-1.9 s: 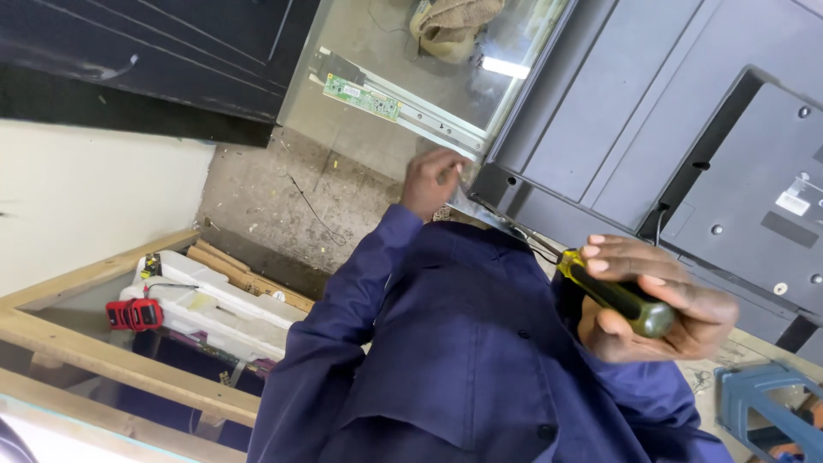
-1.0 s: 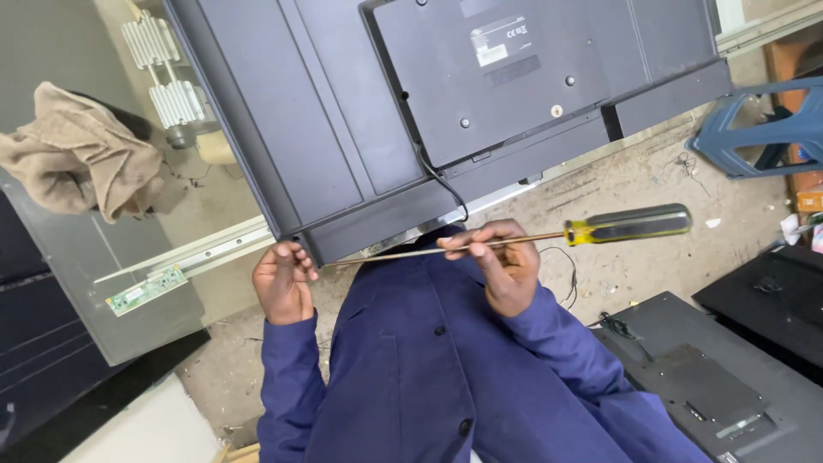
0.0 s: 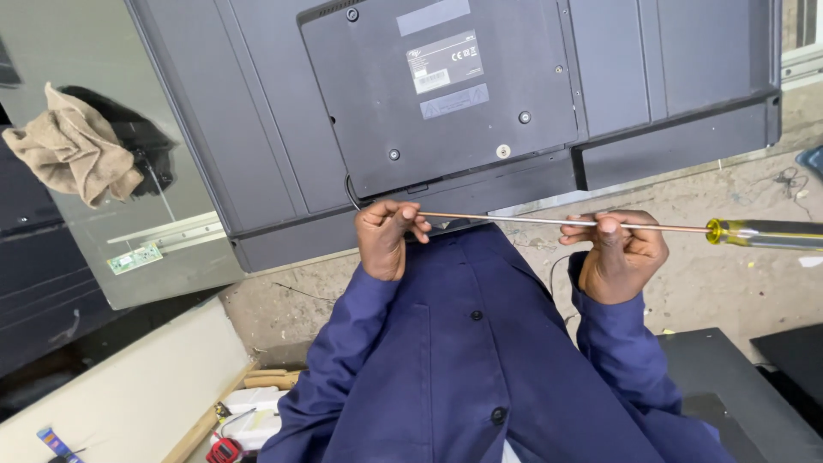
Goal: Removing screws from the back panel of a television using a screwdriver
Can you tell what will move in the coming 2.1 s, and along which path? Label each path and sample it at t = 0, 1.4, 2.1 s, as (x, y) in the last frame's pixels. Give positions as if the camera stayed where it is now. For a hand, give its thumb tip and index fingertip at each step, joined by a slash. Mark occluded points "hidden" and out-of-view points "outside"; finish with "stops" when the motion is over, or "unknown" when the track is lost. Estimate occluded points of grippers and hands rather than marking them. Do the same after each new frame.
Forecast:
long screwdriver with yellow and black handle: (669, 229) (684, 143) (638, 144)
left hand: (414, 206)/(417, 205) (500, 157)/(498, 141) (533, 177)/(527, 152)
right hand: (613, 221)/(610, 219) (580, 145)/(590, 146) (518, 147)/(582, 163)

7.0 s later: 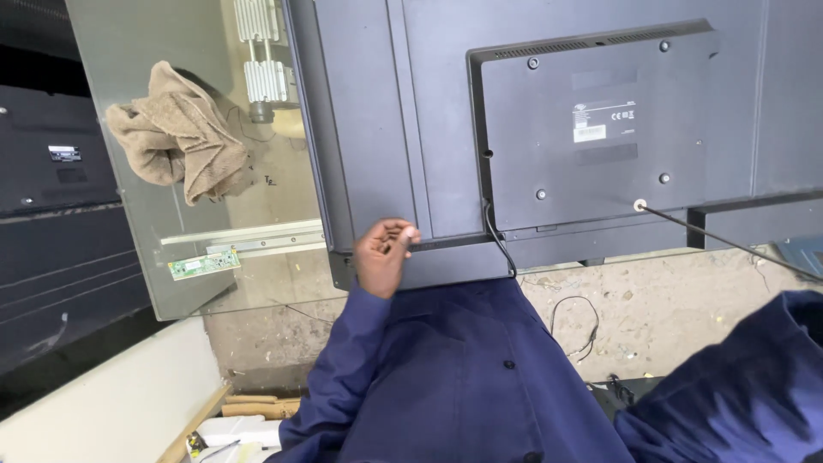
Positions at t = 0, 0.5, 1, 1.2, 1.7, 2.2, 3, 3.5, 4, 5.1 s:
long screwdriver with yellow and black handle: hidden (726, 254) (773, 312) outside outside outside outside outside outside outside
left hand: (411, 230)/(408, 226) (481, 252)/(478, 248) (519, 266)/(517, 259) (564, 276)/(558, 268) (710, 265)/(701, 258) outside/(818, 211) (764, 253)/(782, 226) stops

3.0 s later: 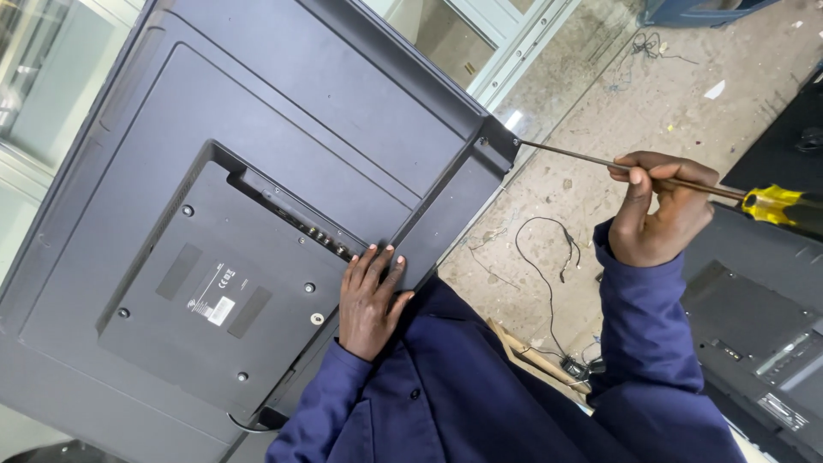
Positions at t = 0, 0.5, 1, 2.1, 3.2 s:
long screwdriver with yellow and black handle: (727, 194) (710, 188) (672, 181) (704, 177) (668, 222)
left hand: (413, 291)/(404, 260) (414, 291)/(404, 260) (415, 291)/(406, 260) (415, 291)/(404, 262) (378, 340)/(373, 318)
right hand: (641, 167)/(657, 175) (612, 163)/(622, 166) (567, 156)/(591, 170) (669, 215)/(700, 116) (771, 287)/(725, 168)

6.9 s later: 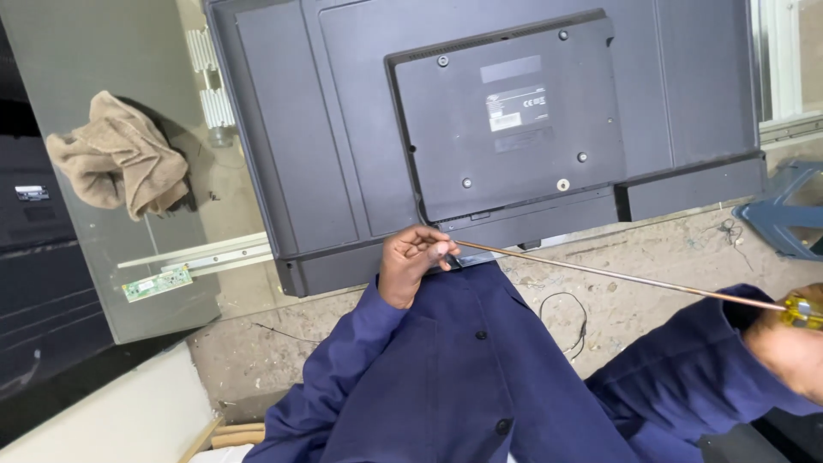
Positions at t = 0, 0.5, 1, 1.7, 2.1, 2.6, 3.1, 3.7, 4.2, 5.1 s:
long screwdriver with yellow and black handle: hidden hidden hidden (811, 167) outside outside outside outside outside outside
left hand: (446, 244)/(446, 236) (527, 238)/(524, 235) (565, 223)/(561, 222) (585, 195)/(574, 170) (550, 212)/(560, 178) stops

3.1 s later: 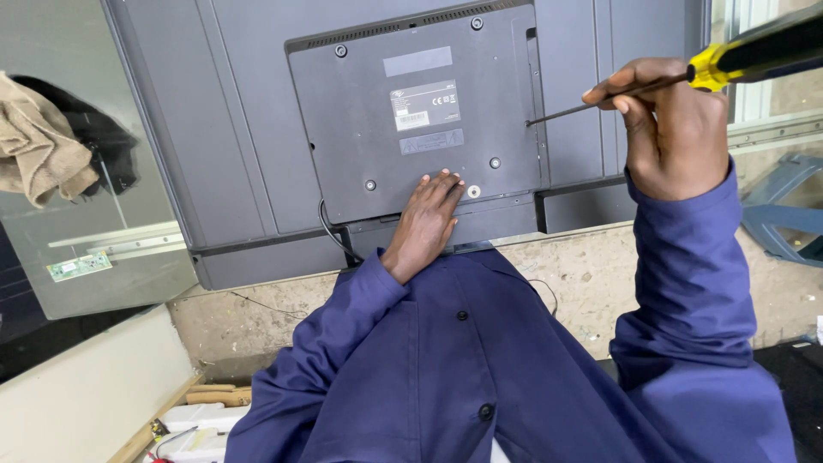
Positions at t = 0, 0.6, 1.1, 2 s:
long screwdriver with yellow and black handle: (701, 73) (685, 98) (695, 84) (704, 72)
right hand: (628, 89)/(620, 90) (617, 105)/(595, 113) (591, 83)/(630, 88) (651, 115)/(681, 9)

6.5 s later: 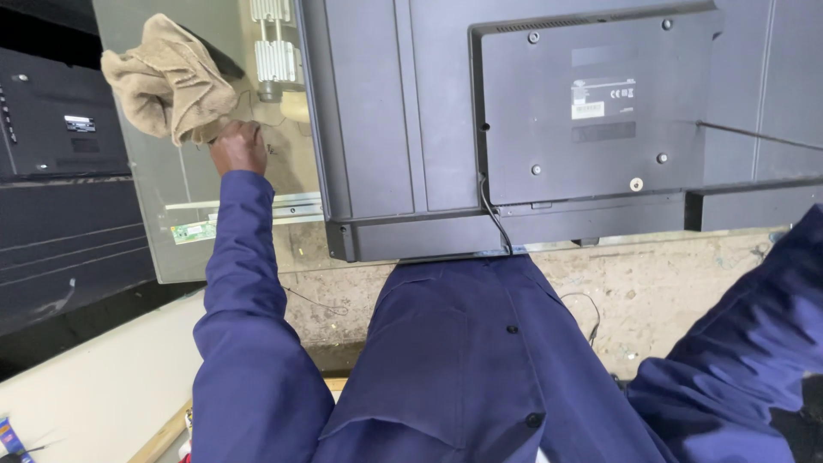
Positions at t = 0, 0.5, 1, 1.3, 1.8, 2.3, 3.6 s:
long screwdriver with yellow and black handle: hidden hidden hidden outside outside outside (773, 264)
left hand: (256, 129)/(256, 124) (267, 134)/(270, 127) (464, 181)/(462, 176) (548, 195)/(545, 197) (590, 206)/(581, 205) (554, 210)/(549, 210) (497, 208)/(500, 199)

